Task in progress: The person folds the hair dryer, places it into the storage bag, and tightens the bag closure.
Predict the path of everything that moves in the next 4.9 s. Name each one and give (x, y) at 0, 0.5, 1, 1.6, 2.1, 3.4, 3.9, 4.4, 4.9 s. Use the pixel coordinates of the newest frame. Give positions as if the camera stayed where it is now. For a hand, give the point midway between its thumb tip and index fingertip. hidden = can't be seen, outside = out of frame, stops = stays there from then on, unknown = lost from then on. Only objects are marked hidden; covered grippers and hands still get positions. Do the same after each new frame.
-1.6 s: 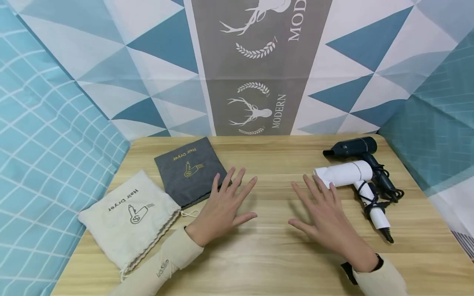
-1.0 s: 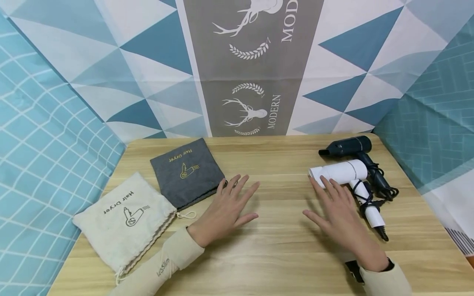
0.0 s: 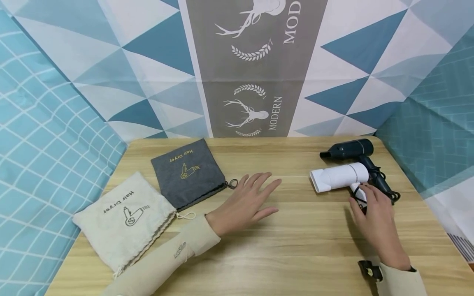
white folding hair dryer: (350, 178) (350, 178) (350, 179) (344, 180) (345, 179) (343, 181) (336, 179) (322, 184) (299, 196)
left hand: (276, 195) (289, 188) (306, 181) (326, 175) (339, 181) (335, 181) (326, 171) (317, 170) (301, 177)
right hand: (355, 194) (363, 198) (363, 199) (361, 199) (360, 199) (358, 197) (352, 196) (339, 199) (318, 206)

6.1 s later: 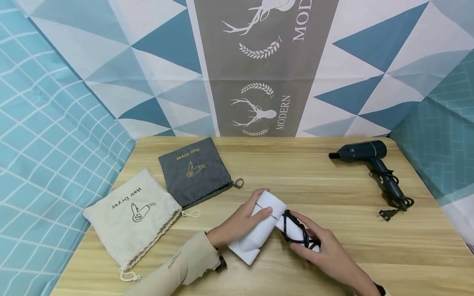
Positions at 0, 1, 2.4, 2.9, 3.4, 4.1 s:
white folding hair dryer: (267, 220) (266, 217) (267, 223) (262, 204) (275, 194) (277, 201)
left hand: (267, 199) (261, 194) (262, 202) (255, 184) (265, 184) (270, 199)
right hand: (289, 230) (288, 225) (291, 224) (295, 229) (311, 231) (309, 231)

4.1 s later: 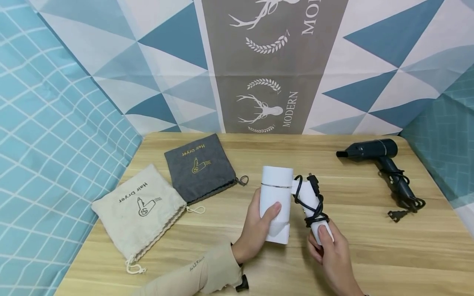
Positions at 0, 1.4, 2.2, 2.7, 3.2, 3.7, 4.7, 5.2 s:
white folding hair dryer: (282, 199) (278, 203) (285, 204) (285, 205) (283, 206) (281, 207) (271, 219) (268, 224)
dark gray drawstring bag: (200, 168) (200, 168) (200, 168) (200, 168) (199, 167) (201, 165) (219, 179) (225, 183)
left hand: (275, 197) (271, 195) (271, 197) (218, 187) (191, 194) (205, 188) (231, 190) (243, 193)
right hand: (314, 230) (295, 226) (298, 223) (298, 223) (295, 225) (295, 225) (288, 227) (286, 229)

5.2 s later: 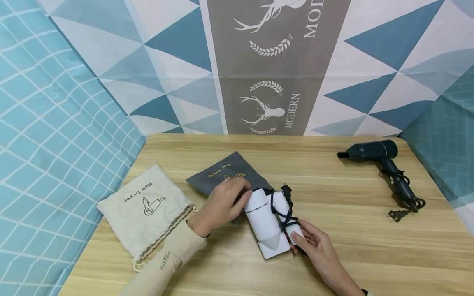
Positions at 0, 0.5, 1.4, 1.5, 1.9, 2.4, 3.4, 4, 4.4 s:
white folding hair dryer: (271, 223) (269, 229) (262, 239) (265, 236) (273, 233) (265, 238) (268, 236) (271, 236) (274, 238)
dark gray drawstring bag: (230, 182) (230, 184) (228, 188) (228, 188) (230, 199) (229, 202) (230, 198) (237, 195) (249, 195)
left hand: (246, 192) (245, 197) (250, 191) (251, 192) (258, 206) (251, 197) (256, 191) (263, 200) (271, 211)
right hand: (289, 228) (287, 232) (283, 238) (284, 236) (290, 231) (283, 238) (288, 231) (291, 228) (292, 228)

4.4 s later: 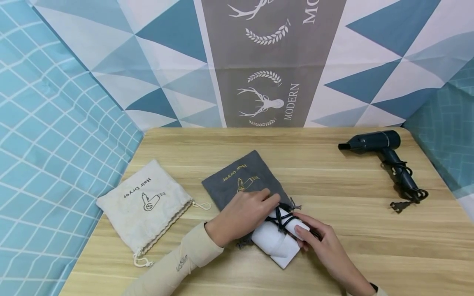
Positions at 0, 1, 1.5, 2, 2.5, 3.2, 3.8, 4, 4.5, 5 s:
white folding hair dryer: (273, 232) (285, 218) (281, 231) (289, 227) (298, 223) (298, 225) (296, 221) (296, 220) (276, 214) hidden
dark gray drawstring bag: (246, 190) (263, 179) (260, 186) (272, 187) (271, 186) (265, 188) (266, 191) (271, 188) (265, 186) (265, 183)
left hand: (270, 205) (269, 211) (277, 212) (282, 220) (283, 222) (282, 220) (278, 222) (265, 216) (258, 208) (260, 211)
right hand: (291, 221) (303, 215) (296, 218) (298, 218) (299, 212) (290, 207) (291, 202) (291, 201) (280, 202) (279, 196)

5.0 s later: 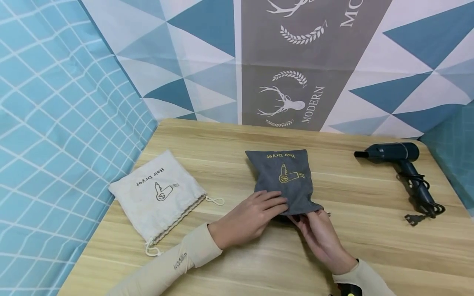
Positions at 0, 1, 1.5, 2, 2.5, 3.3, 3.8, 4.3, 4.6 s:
left hand: (278, 211) (272, 220) (260, 222) (249, 224) (248, 216) (223, 214) (213, 209) (204, 211) (214, 215)
right hand: (296, 198) (291, 223) (314, 222) (316, 220) (315, 240) (333, 226) (347, 224) (360, 228) (357, 230)

